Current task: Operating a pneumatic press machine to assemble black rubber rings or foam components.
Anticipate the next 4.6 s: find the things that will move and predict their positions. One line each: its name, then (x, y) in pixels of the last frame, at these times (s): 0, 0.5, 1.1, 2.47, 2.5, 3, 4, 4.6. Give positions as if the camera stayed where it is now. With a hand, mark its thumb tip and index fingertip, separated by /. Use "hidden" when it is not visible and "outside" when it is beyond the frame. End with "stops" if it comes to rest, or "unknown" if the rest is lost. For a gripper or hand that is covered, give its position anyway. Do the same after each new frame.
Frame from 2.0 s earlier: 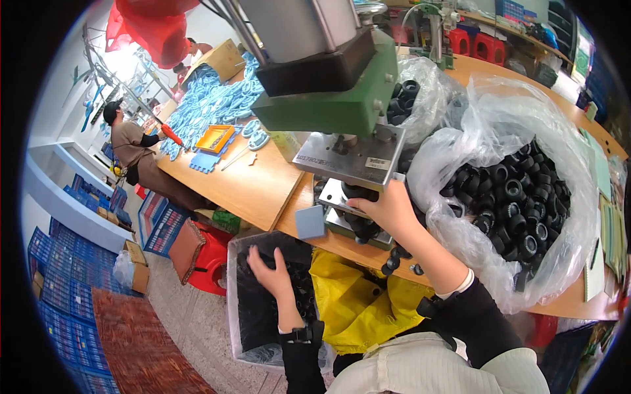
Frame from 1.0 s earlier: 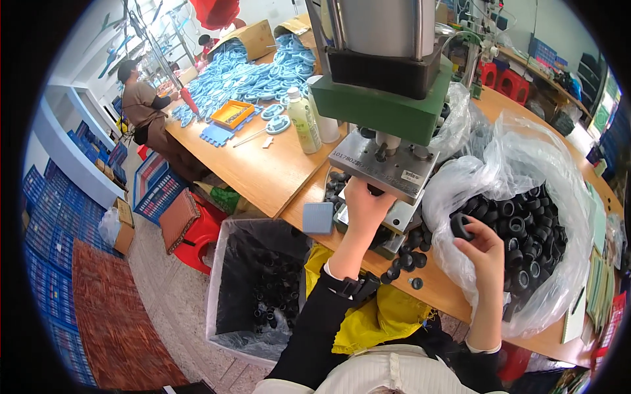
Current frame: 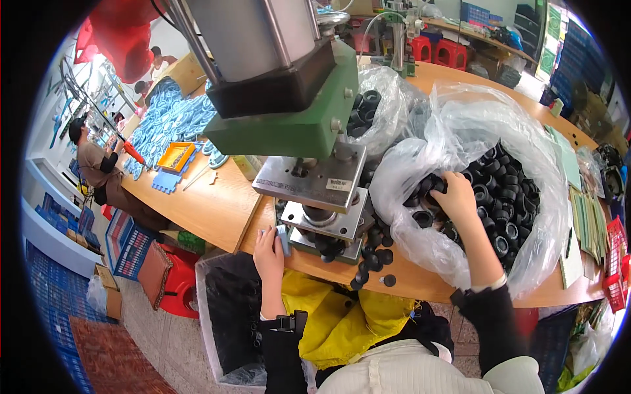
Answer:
black rubber ring: (318, 214) (325, 214) (245, 309) hidden hidden hidden hidden hidden
black rubber ring: (439, 184) (455, 212) (325, 222) (296, 235) (287, 250) hidden hidden hidden
black rubber ring: hidden hidden hidden (363, 225) (354, 225) (313, 218) (310, 208) (271, 236)
black rubber ring: hidden hidden hidden hidden hidden hidden (421, 226) (319, 215)
left hand: (278, 240)/(275, 232) (333, 209)/(312, 191) (248, 300)/(220, 307) (308, 228)/(289, 222) (298, 236)/(280, 233) (276, 238)/(266, 227) (334, 200)/(315, 192) (283, 234)/(271, 228)
right hand: (435, 195)/(443, 179) (453, 224)/(460, 209) (319, 227)/(323, 200) (362, 245)/(371, 207) (348, 246)/(358, 208) (324, 239)/(329, 209) (413, 249)/(425, 211) (321, 232)/(322, 205)

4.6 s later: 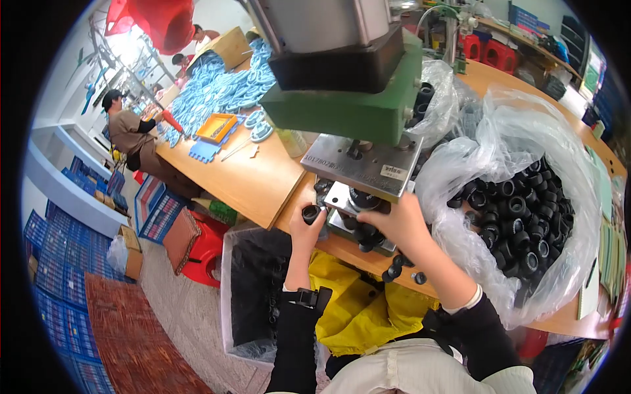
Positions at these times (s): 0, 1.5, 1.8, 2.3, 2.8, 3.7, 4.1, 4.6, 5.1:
black rubber ring: (366, 200) (357, 193) (357, 191) (269, 272) hidden hidden hidden hidden hidden
black rubber ring: hidden hidden (495, 194) (365, 196) (357, 197) (360, 193) (350, 203) hidden hidden
black rubber ring: hidden hidden hidden hidden hidden hidden (473, 210) (401, 220) (370, 198)
left hand: (323, 213)/(310, 206) (378, 188)/(355, 167) (379, 182)/(359, 169) (277, 262)/(249, 267) (318, 217)/(315, 206) (384, 184)/(364, 169) (370, 200)/(352, 187) (293, 246)/(276, 237) (324, 213)/(321, 205)
right hand: (365, 218)/(371, 189) (498, 196)/(506, 181) (487, 201)/(501, 180) (361, 205)/(373, 184) (477, 226)/(487, 214) (472, 233)/(485, 207) (468, 220)/(476, 211) (397, 239)/(408, 207) (367, 215)/(379, 185)

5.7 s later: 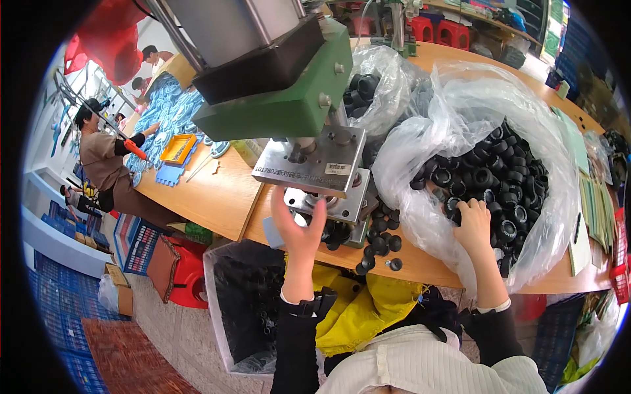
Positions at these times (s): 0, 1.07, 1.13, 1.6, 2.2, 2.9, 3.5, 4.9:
black rubber ring: (458, 214) (338, 194) (332, 194) (316, 199) (318, 185) hidden hidden hidden
black rubber ring: hidden hidden hidden hidden (451, 188) (326, 192) (322, 200) hidden
black rubber ring: hidden hidden hidden hidden hidden hidden (458, 184) (324, 198)
left hand: (312, 199)/(285, 181) (265, 243)/(247, 240) (273, 232)/(257, 224) (285, 219)/(281, 209) (332, 180)/(316, 171) (278, 220)/(267, 210) (307, 209)/(289, 195) (270, 226)/(264, 220)
right hand: (460, 227)/(462, 209) (337, 210)/(340, 182) (329, 207)/(331, 182) (429, 198)/(431, 184) (446, 200)/(457, 181) (328, 208)/(333, 183) (461, 191)/(464, 181) (323, 207)/(330, 181)

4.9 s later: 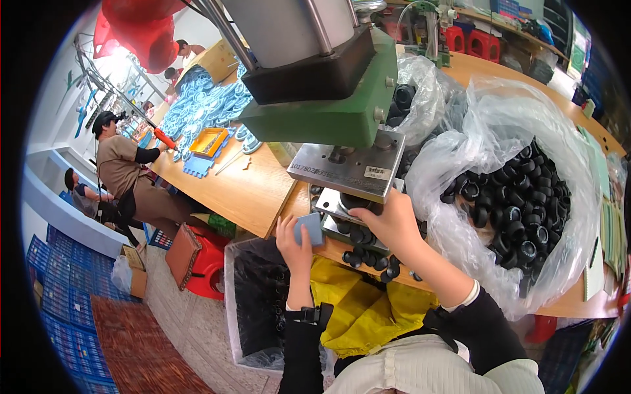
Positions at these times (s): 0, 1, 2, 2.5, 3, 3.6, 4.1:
black rubber ring: (358, 204) (347, 193) hidden hidden hidden hidden hidden
black rubber ring: hidden (465, 201) (351, 196) (349, 192) (279, 277) hidden hidden
black rubber ring: hidden hidden (484, 198) (468, 213) (364, 202) (352, 198) (350, 197)
left hand: (299, 226)/(293, 220) (371, 183)/(351, 174) (317, 220)/(316, 208) (374, 187)/(356, 172) (286, 268)/(254, 274) (315, 221)/(310, 212) (370, 191)/(351, 176)
right hand: (356, 213)/(365, 188) (462, 218)/(474, 191) (485, 207)/(492, 193) (473, 209)/(469, 195) (358, 214)/(367, 191) (465, 193)/(474, 181) (466, 183)/(470, 169)

